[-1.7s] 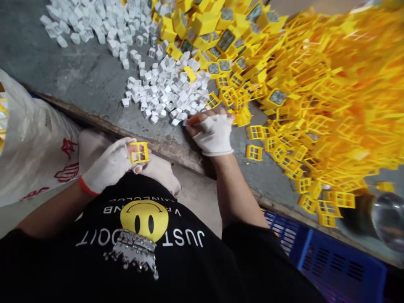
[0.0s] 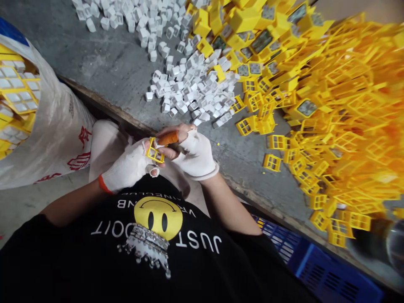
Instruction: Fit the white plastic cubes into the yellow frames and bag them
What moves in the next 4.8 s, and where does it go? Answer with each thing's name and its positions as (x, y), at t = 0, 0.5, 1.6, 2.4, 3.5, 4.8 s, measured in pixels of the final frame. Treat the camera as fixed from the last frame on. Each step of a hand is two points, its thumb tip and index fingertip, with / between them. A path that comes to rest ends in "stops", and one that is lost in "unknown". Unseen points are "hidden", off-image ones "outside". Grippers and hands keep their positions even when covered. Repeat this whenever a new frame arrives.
yellow four-slot frame: (155, 151) (148, 143) (133, 137) (153, 140) (152, 136) (167, 148)
white plastic cube: (152, 139) (152, 139) (135, 132) hidden hidden hidden
white plastic cube: (158, 146) (145, 138) (129, 133) hidden hidden hidden
left hand: (156, 140)/(158, 144) (143, 134)/(149, 140) (127, 130)/(133, 127) (152, 138)/(150, 128) (150, 132)/(150, 126) (162, 140)/(170, 136)
right hand: (157, 151)/(155, 143) (169, 121)/(164, 117) (141, 117)/(144, 112) (164, 146)/(161, 140) (228, 56)/(232, 50) (172, 159)/(178, 131)

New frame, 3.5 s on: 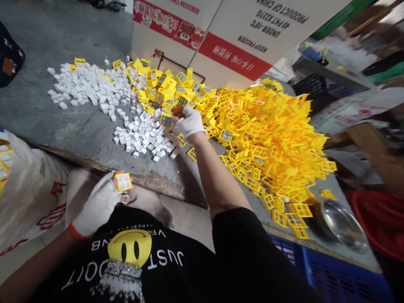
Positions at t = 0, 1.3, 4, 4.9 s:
yellow four-slot frame: (123, 182) (137, 190) hidden hidden
left hand: (121, 180)/(121, 174) (131, 185)/(138, 179) (142, 190)/(144, 185) (136, 185)/(140, 176)
right hand: (168, 118)/(169, 114) (143, 199)/(145, 173) (187, 144)/(186, 144) (155, 183)/(158, 176)

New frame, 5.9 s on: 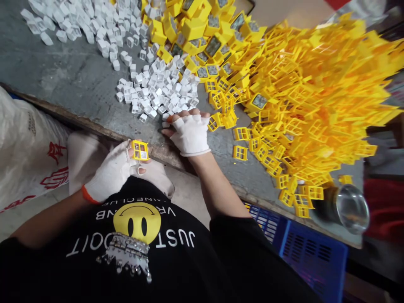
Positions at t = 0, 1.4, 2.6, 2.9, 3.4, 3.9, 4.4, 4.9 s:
yellow four-slot frame: (140, 151) (133, 155) (125, 137) (124, 134) (125, 125) (138, 141) (152, 151) (145, 158)
yellow box housing: hidden hidden hidden hidden hidden hidden (188, 142) (157, 157)
left hand: (137, 147)/(138, 144) (129, 155)/(132, 150) (126, 145)/(119, 130) (126, 142)/(118, 127) (124, 121)/(121, 116) (134, 137)/(137, 131) (147, 147)/(151, 142) (145, 156)/(149, 149)
right hand: (165, 128)/(167, 121) (139, 158)/(138, 152) (134, 146)/(133, 143) (129, 145)/(129, 144) (187, 65)/(196, 58) unknown

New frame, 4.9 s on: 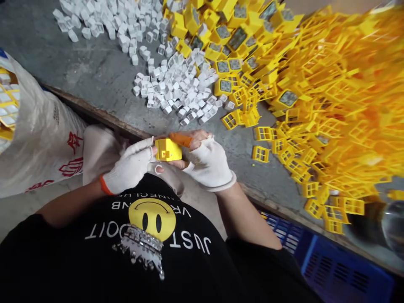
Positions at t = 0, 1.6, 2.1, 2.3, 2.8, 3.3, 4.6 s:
yellow four-slot frame: hidden hidden hidden hidden (242, 115) (184, 136) (157, 145)

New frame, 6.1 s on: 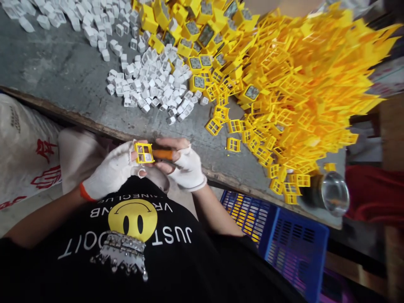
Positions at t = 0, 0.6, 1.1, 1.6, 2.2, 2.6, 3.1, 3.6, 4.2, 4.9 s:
yellow four-slot frame: (144, 153) (142, 150) (140, 154) (139, 155) (134, 149) (130, 150) (120, 140) (128, 141) (127, 140) (130, 146)
white plastic cube: (148, 157) (145, 154) (145, 159) hidden hidden hidden (124, 144) (127, 145) (131, 145) (134, 145)
white plastic cube: hidden (169, 132) (154, 145) (141, 149) (137, 146) (132, 144) (117, 136) (120, 136) (123, 136) (125, 136)
white plastic cube: hidden hidden hidden hidden hidden hidden hidden (132, 147) (124, 144) (127, 146)
white plastic cube: hidden hidden hidden hidden hidden hidden hidden (148, 119) (152, 120) (134, 142)
left hand: (140, 152)/(145, 144) (138, 148)/(143, 142) (137, 153)/(143, 146) (137, 151)/(142, 151) (132, 147)/(137, 143) (125, 146)/(132, 144) (114, 137)/(122, 133) (124, 142)/(127, 133) (123, 136)/(129, 132) (128, 145)/(129, 135)
right hand: (159, 158)/(154, 149) (166, 136)/(167, 128) (150, 152)/(155, 141) (135, 155)/(142, 151) (134, 151)/(141, 149) (127, 151)/(133, 146) (149, 115)/(151, 109) (134, 153)/(131, 148) (156, 124)/(149, 117) (128, 148)/(134, 146)

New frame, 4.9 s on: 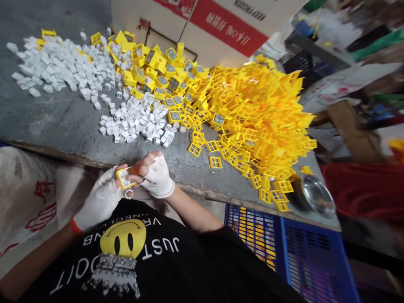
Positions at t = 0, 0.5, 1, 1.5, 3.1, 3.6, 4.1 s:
yellow four-slot frame: (126, 178) (126, 177) (132, 179) (137, 183) hidden hidden hidden
yellow four-slot frame: (194, 149) (194, 149) (194, 149) (194, 149) (194, 149) (194, 149) (166, 168)
yellow box housing: (175, 116) (172, 114) (172, 160) (160, 173) hidden hidden hidden
white plastic cube: (128, 179) (130, 179) (135, 182) (140, 187) hidden hidden hidden
white plastic cube: (120, 172) (122, 172) (128, 174) (133, 180) hidden hidden hidden
white plastic cube: (122, 180) (124, 181) (130, 183) (135, 187) hidden hidden hidden
white plastic cube: (128, 175) (129, 172) (135, 175) (138, 183) hidden hidden hidden
left hand: (123, 180)/(124, 170) (123, 176)/(123, 168) (130, 178)/(130, 170) (132, 180)/(135, 173) unknown
right hand: (124, 180)/(129, 177) (173, 121)/(169, 110) (176, 167)/(174, 155) (156, 182)/(153, 160) unknown

